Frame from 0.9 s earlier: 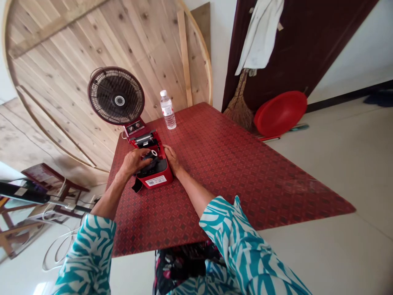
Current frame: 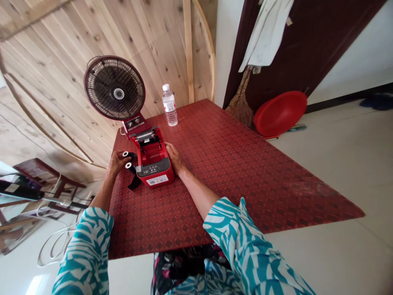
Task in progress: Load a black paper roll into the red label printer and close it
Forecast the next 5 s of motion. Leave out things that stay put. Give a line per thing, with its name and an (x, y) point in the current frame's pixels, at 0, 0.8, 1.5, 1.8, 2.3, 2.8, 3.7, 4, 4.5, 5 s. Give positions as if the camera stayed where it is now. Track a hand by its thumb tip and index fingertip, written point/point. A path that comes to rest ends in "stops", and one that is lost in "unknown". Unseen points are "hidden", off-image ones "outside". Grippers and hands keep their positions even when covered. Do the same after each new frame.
black paper roll: (131, 168) (121, 166) (149, 158) stops
left hand: (132, 158)/(124, 153) (125, 167)/(121, 166) (144, 160)/(153, 156) (154, 159)/(156, 158) (145, 171)/(150, 167) (149, 175)/(149, 166) (152, 179)/(144, 163) (131, 167)/(133, 160) (140, 170)/(141, 160) (141, 169)/(140, 161)
right hand: (166, 145)/(162, 143) (166, 145)/(161, 143) (165, 145)/(161, 143) (165, 145)/(161, 143) (167, 146)/(162, 144) (163, 131)/(157, 137) (169, 147)/(162, 151) (169, 148)/(164, 144) stops

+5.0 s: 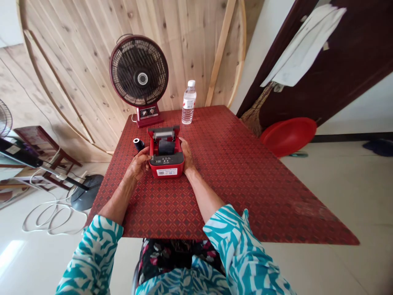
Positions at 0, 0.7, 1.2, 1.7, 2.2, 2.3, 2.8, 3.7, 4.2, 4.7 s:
black paper roll: (139, 144) (139, 144) (139, 144) (139, 144) (139, 144) (139, 144) (139, 144) (139, 144) (132, 135) (161, 149)
black paper roll: (166, 148) (166, 148) (165, 146) (164, 148) (164, 141) (162, 136) (131, 146) (136, 151) stops
left hand: (151, 157)/(151, 149) (149, 150)/(149, 144) (158, 143)/(162, 145) (161, 149)/(168, 145) (162, 145)/(165, 138) (159, 142)/(160, 131) (134, 148)/(127, 142) (139, 146)/(139, 140) (130, 136)/(130, 132) (162, 149)/(167, 146)

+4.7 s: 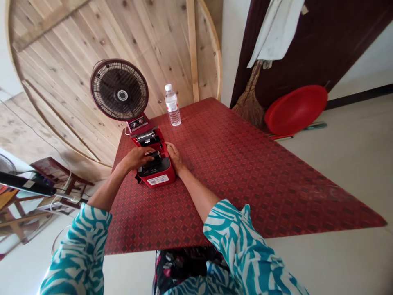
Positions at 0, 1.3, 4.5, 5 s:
black paper roll: (152, 158) (147, 165) (147, 165) (151, 164)
left hand: (152, 159)/(157, 154) (146, 173)/(152, 167) (142, 169)/(144, 161) (153, 158)/(157, 156)
right hand: (167, 145)/(162, 143) (167, 135)/(161, 138) (168, 151)/(164, 149) (169, 150)/(165, 147)

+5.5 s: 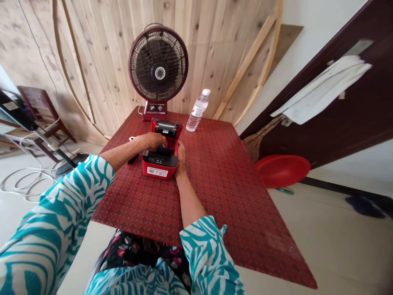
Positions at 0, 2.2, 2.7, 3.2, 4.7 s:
black paper roll: (162, 151) (140, 134) stops
black paper roll: (132, 140) (134, 143) (123, 141) (163, 144) (161, 147)
left hand: (154, 149)/(163, 152) (129, 143)/(130, 136) (130, 137)/(132, 134) (161, 147)/(166, 143) (155, 162)/(157, 154)

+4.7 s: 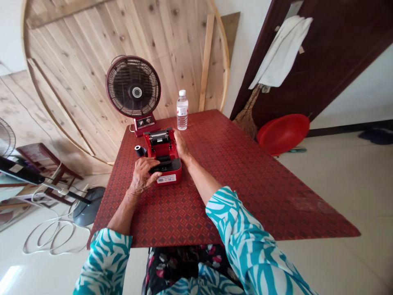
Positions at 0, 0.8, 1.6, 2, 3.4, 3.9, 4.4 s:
left hand: (160, 173)/(160, 165) (161, 173)/(154, 159) (145, 164)/(147, 158) (149, 166)/(148, 156) (149, 169)/(150, 159) (149, 169)/(150, 159) (149, 159)/(149, 155)
right hand: (175, 130)/(169, 130) (182, 149)/(173, 152) (181, 152)/(174, 149) (180, 153)/(174, 150) (173, 154)/(169, 152) unknown

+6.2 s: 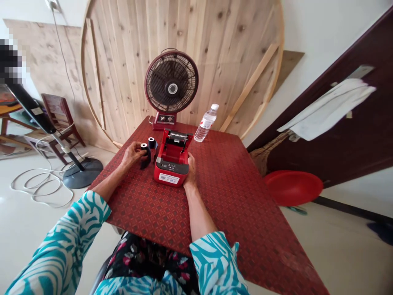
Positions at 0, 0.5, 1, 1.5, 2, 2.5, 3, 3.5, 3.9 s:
black paper roll: (152, 143) (152, 143) (153, 142) (145, 133) (175, 150) (171, 155) (172, 158) (172, 158) hidden
left hand: (146, 151)/(143, 146) (144, 145)/(145, 143) (152, 146)/(153, 140) (147, 135)/(147, 128) (172, 152)/(177, 147) (177, 157)/(178, 157) (168, 163)/(171, 162) (168, 166)/(169, 162) (168, 167)/(167, 155)
right hand: (188, 156)/(184, 152) (183, 158)/(180, 155) (185, 158)/(183, 153) (187, 156)/(184, 151) (189, 155)/(184, 150) (188, 154)/(184, 149) (189, 155)/(185, 150) (196, 134)/(186, 136) (194, 153)/(184, 153)

